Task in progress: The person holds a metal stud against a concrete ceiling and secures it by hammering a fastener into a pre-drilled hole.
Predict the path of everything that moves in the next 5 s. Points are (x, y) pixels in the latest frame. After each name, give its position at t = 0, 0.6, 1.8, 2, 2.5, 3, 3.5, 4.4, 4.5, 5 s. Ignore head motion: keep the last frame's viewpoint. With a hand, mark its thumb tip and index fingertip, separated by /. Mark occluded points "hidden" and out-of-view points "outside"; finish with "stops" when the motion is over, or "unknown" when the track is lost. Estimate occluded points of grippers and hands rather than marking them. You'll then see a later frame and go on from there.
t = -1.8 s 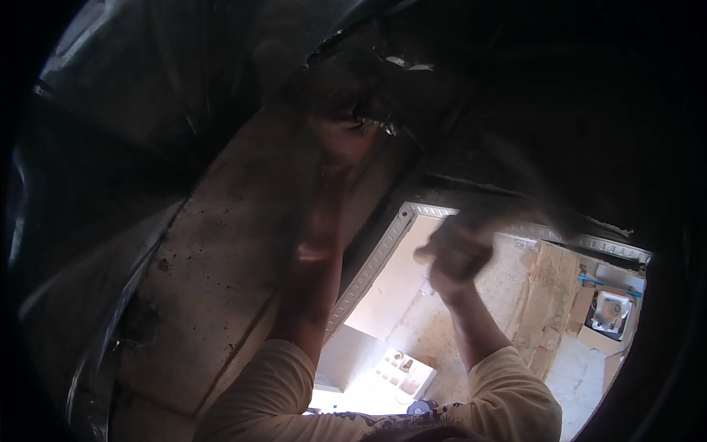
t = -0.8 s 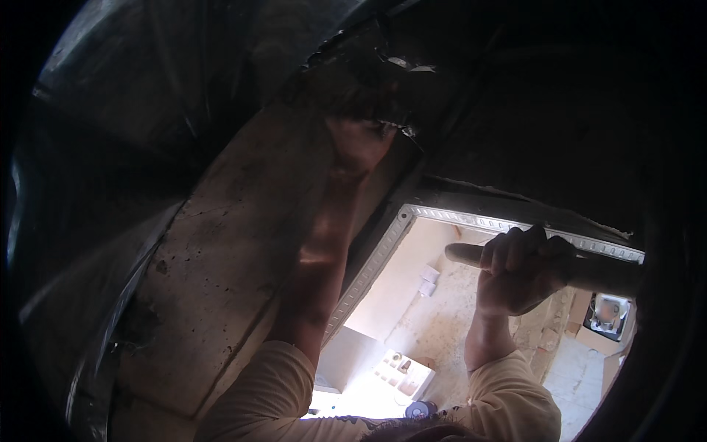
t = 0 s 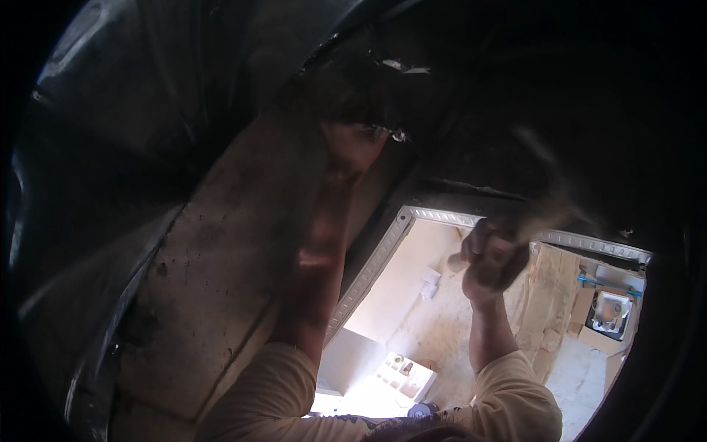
hammer with wooden handle: (528, 223) (562, 283) (497, 211) (561, 279) (476, 227) (452, 205) (452, 203) (451, 215) (453, 201) (467, 210)
left hand: (389, 108)/(386, 96) (388, 108)/(384, 95) (379, 100)/(379, 100) (379, 104)/(377, 104) (385, 103)/(379, 113) (383, 101)/(378, 111) (381, 102)/(380, 108) (375, 102)/(372, 105) (380, 106)/(373, 113) (377, 107)/(380, 98)
right hand: (498, 238)/(492, 221) (496, 269)/(480, 249) (472, 230)/(469, 215) (535, 262)/(507, 246) (449, 232)/(454, 215) (443, 224)/(451, 218) (437, 218)/(448, 211) (439, 228)/(449, 216) (434, 218)/(449, 203) (442, 226)/(454, 208)

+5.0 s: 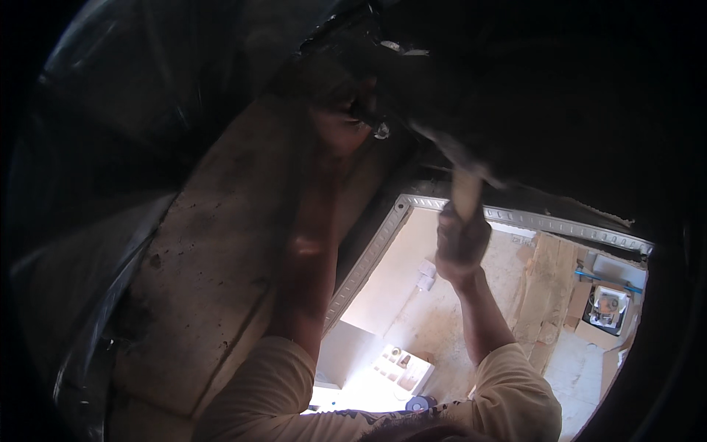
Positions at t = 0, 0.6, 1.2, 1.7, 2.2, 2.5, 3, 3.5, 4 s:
hammer with wooden handle: (465, 199) (544, 262) (474, 169) (490, 157) (479, 169) (481, 164) (483, 157) (483, 152) (481, 148)
metal chisel: (363, 117) (363, 120) (384, 117) (418, 93) (523, 71) (495, 122) (332, 316) (296, 386) (301, 371)
left hand: (373, 94)/(376, 85) (373, 87)/(367, 99) (394, 96)/(396, 90) (428, 91)/(429, 73) (507, 95)/(497, 81) (513, 147)/(505, 128) (344, 310)/(346, 308) (295, 372)/(292, 376) (296, 367)/(294, 370)
right hand: (440, 215)/(452, 196) (471, 242)/(477, 224) (455, 181)/(468, 179) (478, 168)/(500, 168) (474, 179)/(491, 162) (473, 183)/(485, 157) (475, 173)/(494, 147) (481, 173)/(496, 148) (481, 170)/(502, 148)

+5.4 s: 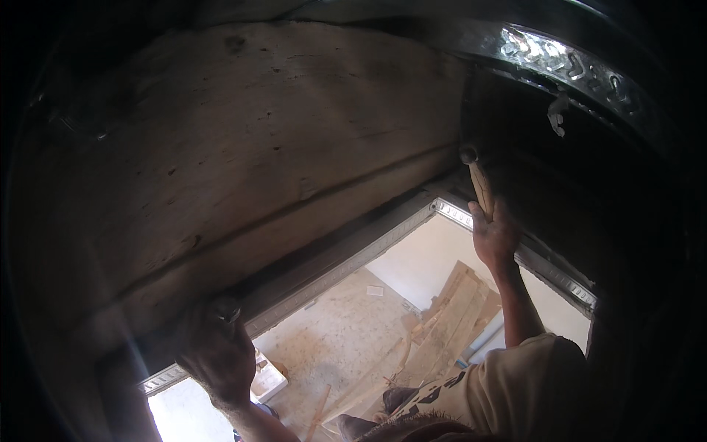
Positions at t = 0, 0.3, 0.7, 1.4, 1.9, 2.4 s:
hammer with wooden handle: (485, 199) (488, 193) (483, 191) (483, 189) (485, 189) (454, 190)
metal chisel: (225, 313) (237, 318) (239, 307) stops
right hand: (472, 207)/(491, 203) (477, 205)/(499, 197) (477, 202)/(494, 193) (476, 202)/(493, 195) (477, 201)/(494, 194) (440, 203)/(446, 203)

